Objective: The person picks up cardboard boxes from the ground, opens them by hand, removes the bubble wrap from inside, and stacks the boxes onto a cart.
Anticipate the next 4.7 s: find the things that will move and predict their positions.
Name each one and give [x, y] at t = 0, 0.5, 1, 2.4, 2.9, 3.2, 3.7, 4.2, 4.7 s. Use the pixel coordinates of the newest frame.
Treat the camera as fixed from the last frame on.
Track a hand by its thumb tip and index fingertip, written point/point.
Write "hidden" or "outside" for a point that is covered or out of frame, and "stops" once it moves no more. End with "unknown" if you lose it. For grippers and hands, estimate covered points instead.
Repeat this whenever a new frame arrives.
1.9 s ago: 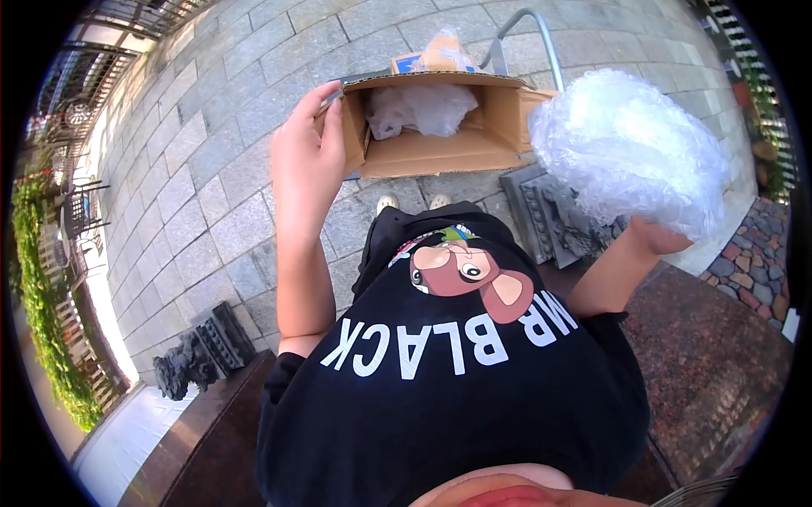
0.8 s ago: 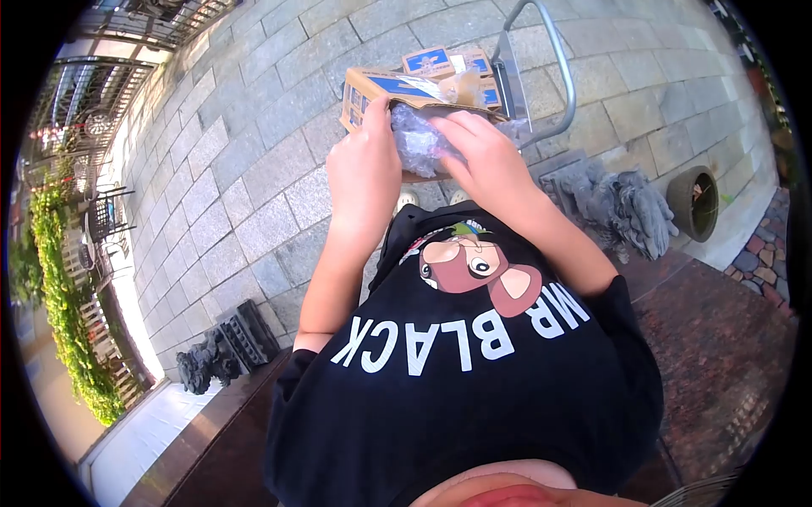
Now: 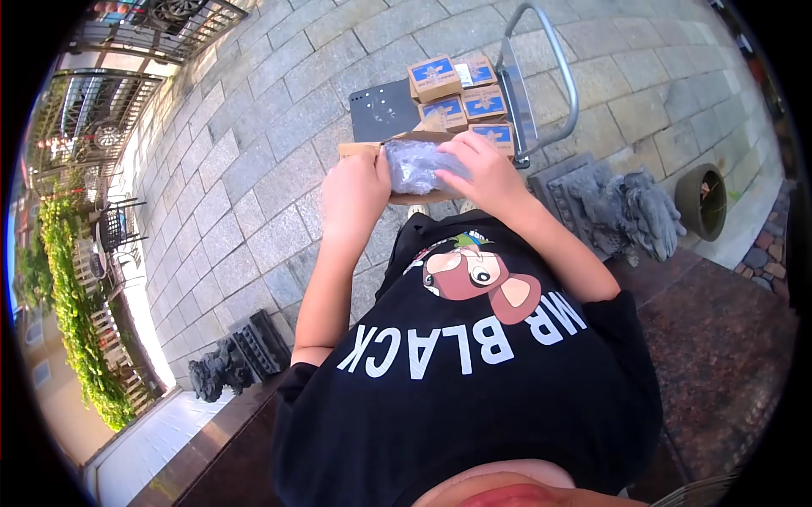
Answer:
cardboard box with blue print, white label and loose tape: [412, 167] [388, 175] [405, 155] [465, 183] [482, 185] [481, 184] [475, 201] [503, 200] [501, 201]
wad of clear bubble wrap: [421, 166] [416, 156] [410, 145] [455, 177] [483, 182] [482, 182] [476, 193] hidden hidden
left hand: [381, 151]/[369, 168] [420, 180]/[416, 188] [310, 171]/[324, 172] [377, 153]/[376, 165] [437, 229]/[446, 192] [445, 206]/[440, 179] [442, 209]/[440, 154] [469, 212]/[465, 179] [465, 213]/[464, 182]
right hand: [445, 173]/[446, 150] [423, 183]/[417, 170] [483, 142]/[481, 124] [511, 162]/[507, 139] [523, 164]/[516, 147] [522, 174]/[515, 162] [518, 186]/[509, 173] [534, 169]/[526, 158] [532, 197]/[524, 154]

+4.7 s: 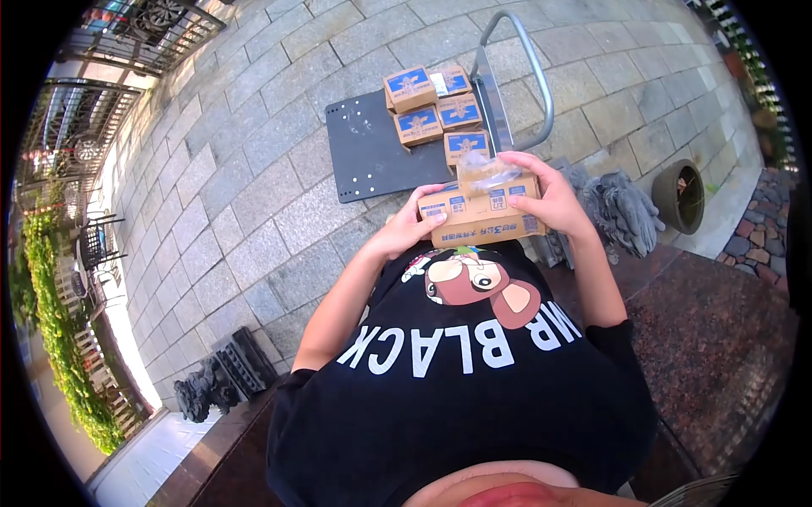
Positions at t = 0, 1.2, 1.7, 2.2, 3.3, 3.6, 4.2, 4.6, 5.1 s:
cardboard box with blue print, white label and loose tape: [482, 208] [447, 177] [409, 156] [418, 160] [425, 157] [428, 155] [432, 154] stops
left hand: [447, 221]/[444, 190] [423, 209]/[411, 177] [390, 179]/[384, 160] [391, 141]/[383, 130] [408, 129]/[401, 124] [407, 129]/[400, 123] [411, 126]/[404, 120] [410, 128]/[397, 130] [409, 160]/[420, 177]
right hand: [513, 202]/[504, 161] [479, 179]/[484, 181] [423, 162]/[436, 163] [432, 167]/[446, 170] [442, 163]/[435, 173] [448, 158]/[440, 173] [451, 157]/[445, 174] [465, 157]/[464, 179] [475, 146]/[487, 148]

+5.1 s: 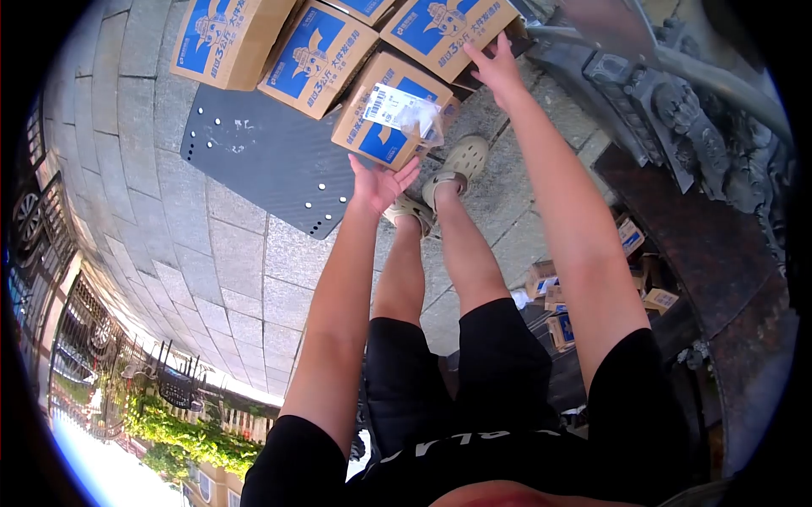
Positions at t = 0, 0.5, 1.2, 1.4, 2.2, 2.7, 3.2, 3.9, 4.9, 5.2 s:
cardboard box with blue print and white label: hidden hidden hidden hidden [663, 301] [663, 301] [663, 301] [663, 301] [668, 300] [672, 346]
left hand: [349, 154]/[390, 157] [347, 151]/[381, 148] [343, 288]/[342, 279] [338, 334]/[332, 329] [442, 413]/[431, 403] [518, 406]/[508, 394] [573, 395]/[563, 384] [592, 337]/[584, 333] [583, 324]/[576, 325] [596, 350]/[590, 347]
right hand: [466, 46]/[489, 31] [482, 55]/[507, 55] [533, 307]/[521, 301] [517, 370]/[505, 363] [442, 414]/[433, 410] [479, 414]/[473, 408] [557, 397]/[550, 394] [646, 322]/[641, 314] [658, 308]/[655, 303] [663, 356]/[662, 353]

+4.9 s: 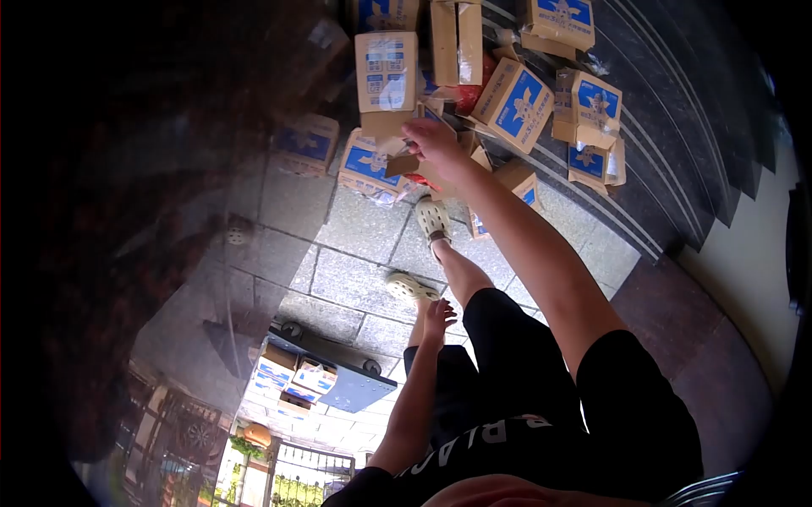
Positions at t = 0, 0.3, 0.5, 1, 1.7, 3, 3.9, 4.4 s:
cardboard box with blue print and white label: [386, 76] [451, 60] [627, 193] outside outside outside outside [349, 497]
left hand: [443, 301]/[448, 303] [410, 363]/[414, 359] [405, 406]/[410, 402] outside outside outside outside/[358, 503] outside/[340, 506]
right hand: [403, 126]/[400, 131] [492, 123]/[482, 125] [621, 324]/[611, 322] outside outside outside outside outside/[342, 496]

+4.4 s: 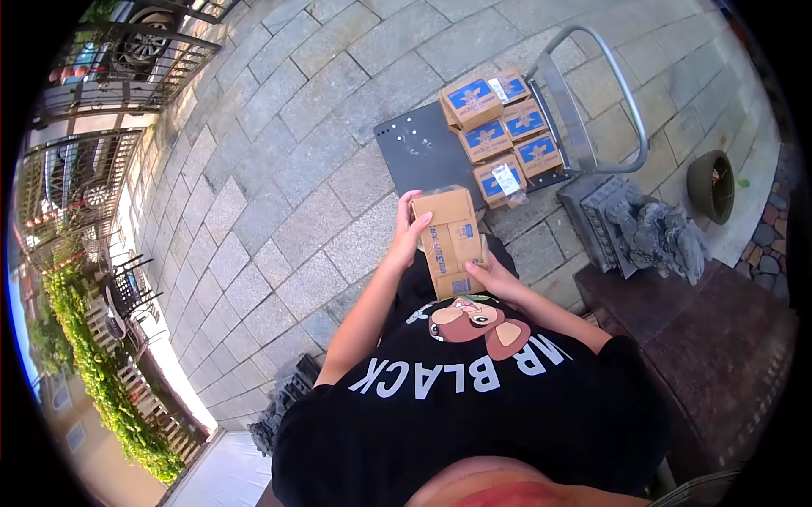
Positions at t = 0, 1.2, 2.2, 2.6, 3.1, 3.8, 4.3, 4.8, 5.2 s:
cardboard box with blue print and white label: [450, 241] [419, 120] stops
left hand: [431, 215]/[421, 191] [403, 121]/[401, 122] [332, 278]/[331, 284] [342, 275]/[341, 278] [334, 276]/[330, 273] [493, 284]/[488, 280] [549, 346]/[545, 339] [590, 328]/[584, 321] [619, 357]/[620, 350]
right hand: [466, 264]/[476, 245] [432, 121]/[424, 109] [495, 243]/[493, 240] [503, 262]/[498, 257] [475, 343]/[472, 341] [437, 395]/[439, 394] [482, 415]/[478, 410] [508, 420]/[505, 416] [533, 425]/[529, 421]

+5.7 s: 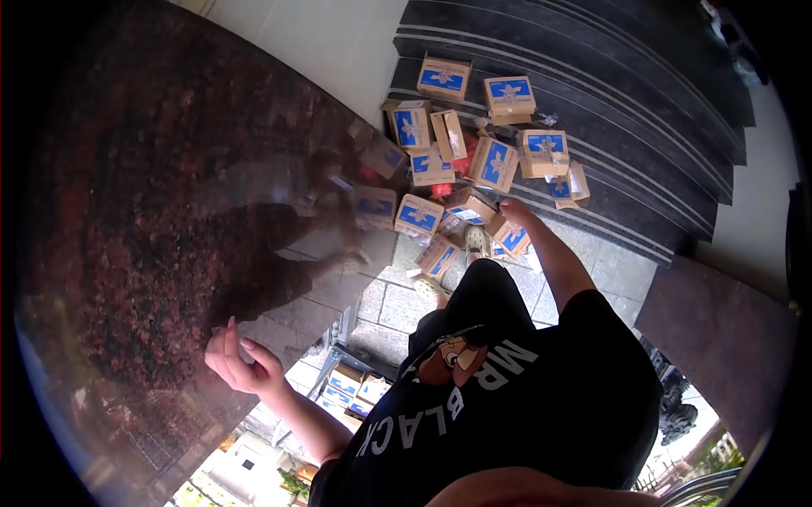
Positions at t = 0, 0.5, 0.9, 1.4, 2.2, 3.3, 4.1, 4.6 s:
cardboard box with blue print and open flaps: [448, 134] [448, 134] [446, 128] [444, 132] [442, 141] [419, 452] [442, 492] [401, 490]
left hand: [242, 337]/[231, 322] [231, 298]/[226, 317] [230, 294]/[226, 318] [231, 295]/[224, 314] [237, 285]/[229, 305] [441, 469]/[400, 477] [448, 501]/outside [406, 506]/outside
right hand: [499, 208]/[501, 211] [457, 160]/[458, 162] [439, 146]/[442, 143] [436, 141]/[436, 139] [452, 148]/[450, 150] [444, 457]/[430, 448] [425, 495]/[417, 494] [377, 488]/[374, 475]

